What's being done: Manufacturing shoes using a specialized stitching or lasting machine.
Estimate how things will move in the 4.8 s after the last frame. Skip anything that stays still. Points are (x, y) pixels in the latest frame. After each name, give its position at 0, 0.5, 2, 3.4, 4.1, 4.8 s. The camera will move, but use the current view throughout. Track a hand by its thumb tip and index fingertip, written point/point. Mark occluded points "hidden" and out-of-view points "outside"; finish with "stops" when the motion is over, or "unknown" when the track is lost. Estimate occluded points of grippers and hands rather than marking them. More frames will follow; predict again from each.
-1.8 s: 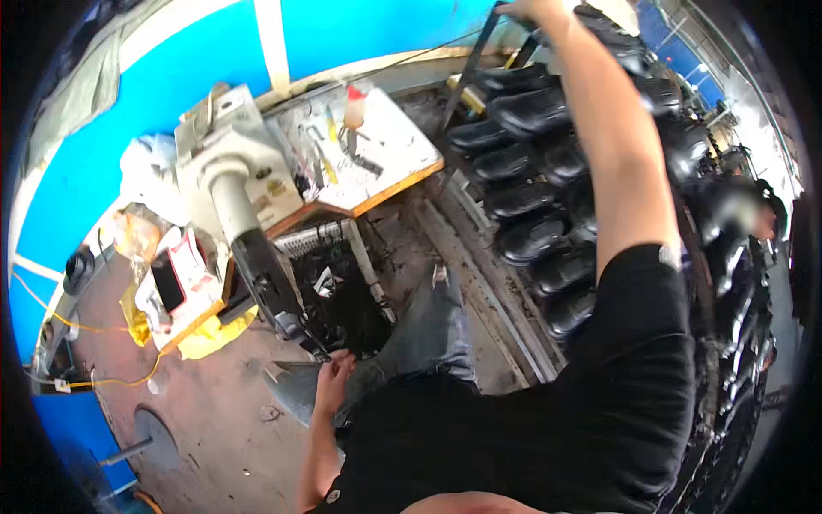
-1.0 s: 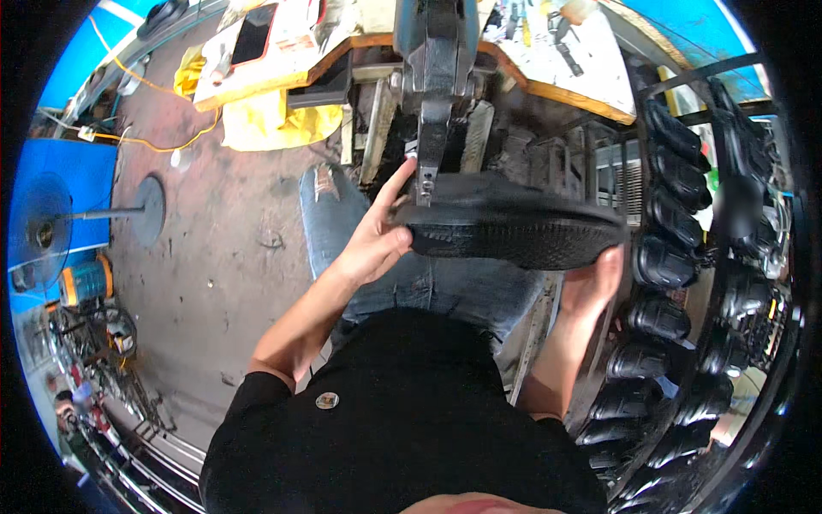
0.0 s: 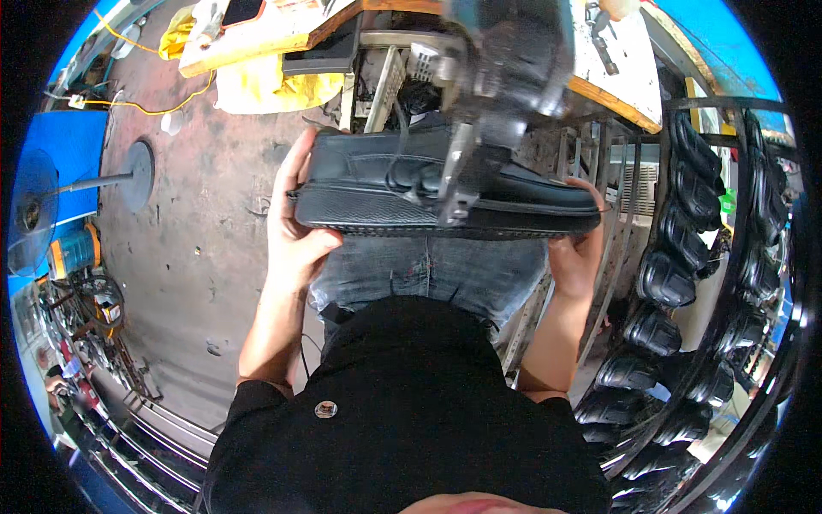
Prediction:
black leather shoe: (439, 186) (400, 173) (508, 206) (446, 209) (465, 212) (456, 205)
left hand: (341, 242)/(311, 136) (333, 225)/(262, 138) (415, 236)/(404, 168) (412, 234)/(444, 146) (438, 268)/(418, 171) (430, 259)/(418, 170)
right hand: (541, 237)/(573, 177) (469, 226)/(502, 161) (580, 252)/(617, 162) (446, 251)/(490, 147) (500, 259)/(513, 208) (489, 258)/(497, 207)

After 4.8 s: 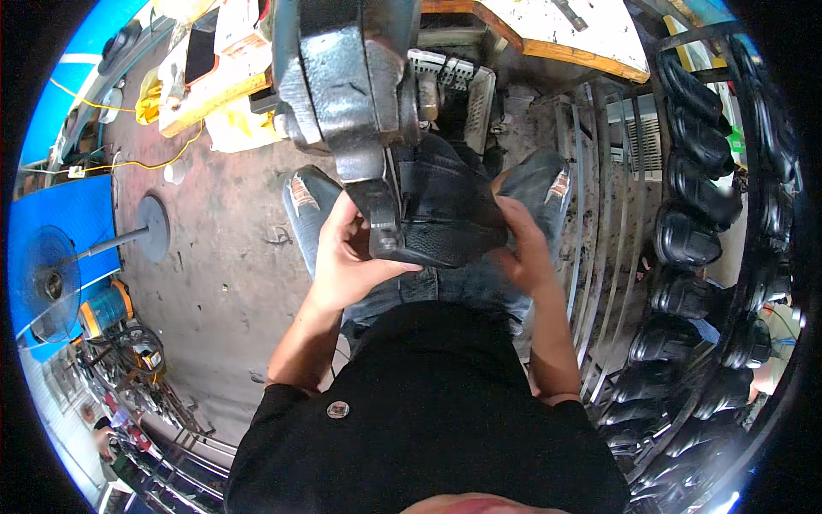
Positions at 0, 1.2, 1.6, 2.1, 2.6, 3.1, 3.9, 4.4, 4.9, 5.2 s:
black leather shoe: hidden hidden hidden (790, 207) (502, 200) (530, 200) (432, 194) (365, 210) (393, 209) (449, 197)
left hand: (419, 269)/(389, 183) (441, 259)/(458, 222) (420, 253)/(435, 218) (453, 241)/(464, 184) (443, 277)/(396, 155) (446, 275)/(403, 154) (325, 272)/(290, 169) (358, 265)/(309, 207) (363, 271)/(296, 179) (361, 268)/(306, 168)

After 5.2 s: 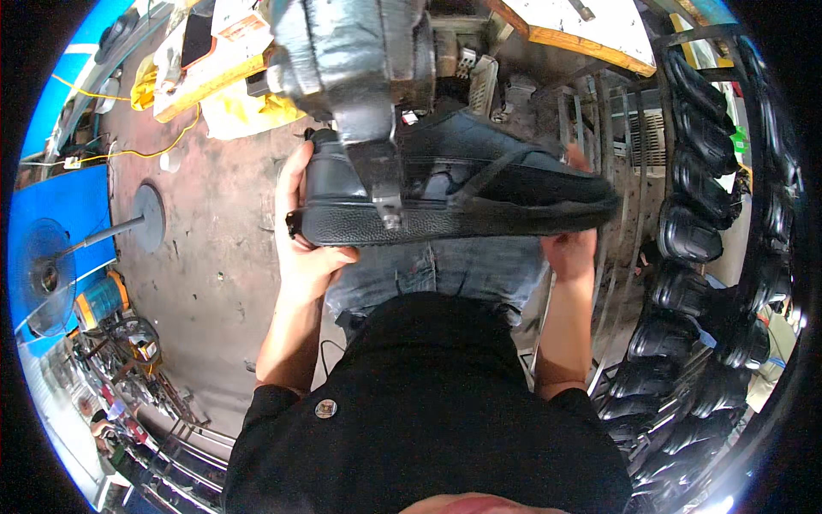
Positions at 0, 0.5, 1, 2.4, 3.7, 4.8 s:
black leather shoe: (452, 184) (483, 194) (369, 173) (486, 183) (423, 196) (481, 188)
left hand: (359, 254)/(304, 151) (334, 234)/(308, 155) (262, 247)/(234, 167) (404, 250)/(381, 156) (392, 238)/(393, 136) (393, 271)/(377, 197)
right hand: (571, 192)/(561, 155) (569, 249)/(616, 165) (474, 238)/(504, 151) (544, 228)/(572, 142) (428, 245)/(439, 125) (689, 216)/(658, 101)

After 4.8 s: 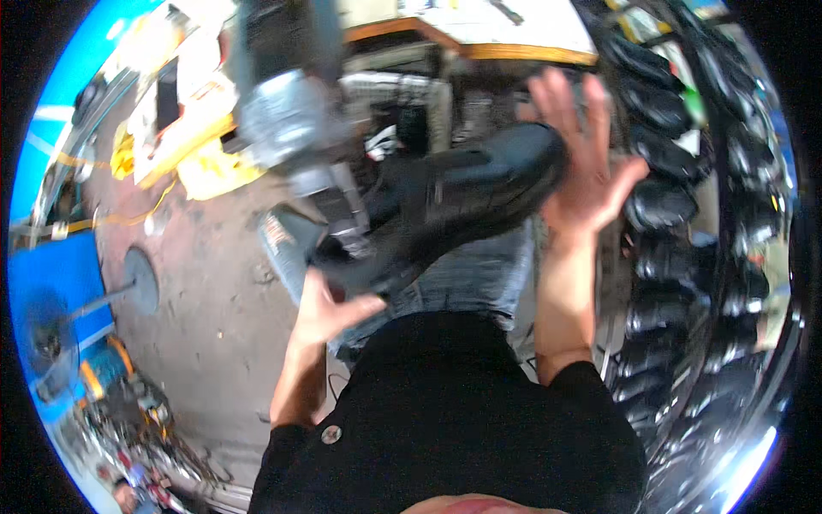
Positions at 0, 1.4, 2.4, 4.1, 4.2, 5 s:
black leather shoe: hidden hidden (460, 202) (378, 217) (381, 216) (459, 188)
left hand: (377, 297)/(351, 232) (428, 287)/(450, 250) (414, 285)/(347, 183) (370, 268)/(349, 213) (373, 270)/(351, 214) (341, 247)/(335, 196)

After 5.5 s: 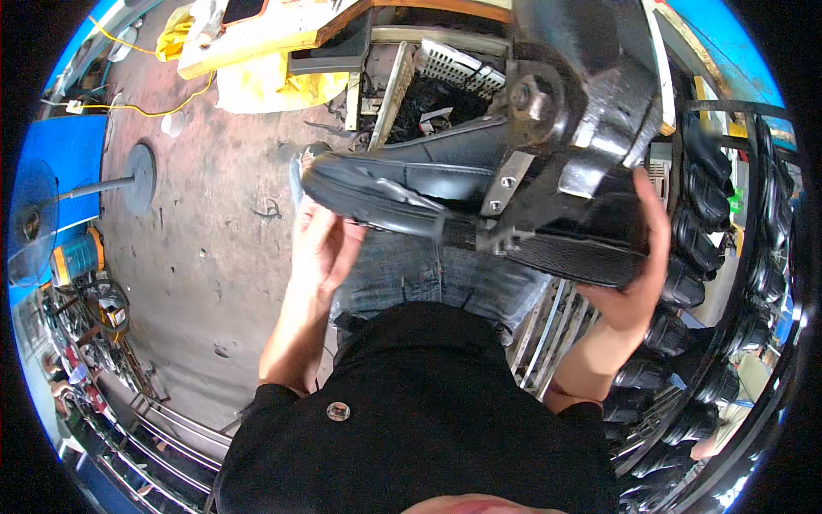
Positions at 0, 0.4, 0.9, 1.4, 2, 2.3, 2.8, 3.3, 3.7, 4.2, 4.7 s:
black leather shoe: (469, 206) (419, 189) (458, 216) (479, 212) hidden hidden hidden hidden hidden hidden hidden
black leather shoe: hidden hidden hidden hidden hidden hidden (749, 362) (542, 225) (536, 223) (427, 181) (463, 211)
left hand: (324, 203)/(336, 175) (366, 244)/(268, 140) (433, 258)/(443, 170) (450, 274)/(427, 176) (436, 237)/(442, 185) (452, 248)/(464, 209) (501, 267)/(520, 220) (466, 291)/(439, 154) (398, 253)/(380, 146) (323, 233)/(226, 136) (447, 247)/(475, 183)
right hand: (562, 287)/(637, 174) (479, 273)/(531, 168) (462, 272)/(527, 147) (522, 261)/(535, 215) unknown

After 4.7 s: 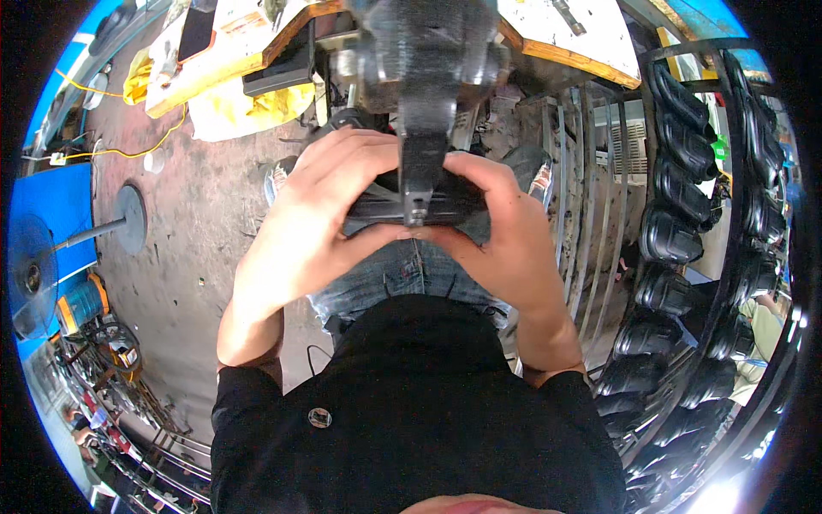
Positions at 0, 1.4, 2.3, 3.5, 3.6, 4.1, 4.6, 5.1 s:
black leather shoe: (405, 193) (464, 190) (463, 188) (420, 198) (414, 194) (457, 194) (442, 195) (455, 196)
left hand: (399, 232)/(407, 163) (432, 248)/(426, 169) (335, 220)/(326, 164) (404, 265)/(378, 163) (407, 264)/(380, 162) (428, 260)/(398, 173) (413, 254)/(391, 178) (426, 252)/(403, 179)
right hand: (427, 230)/(447, 156) (503, 218)/(513, 152) (575, 247)/(602, 128) (416, 257)/(443, 175) (430, 256)/(436, 199) (512, 245)/(526, 192) (476, 252)/(484, 199) (511, 252)/(520, 192)

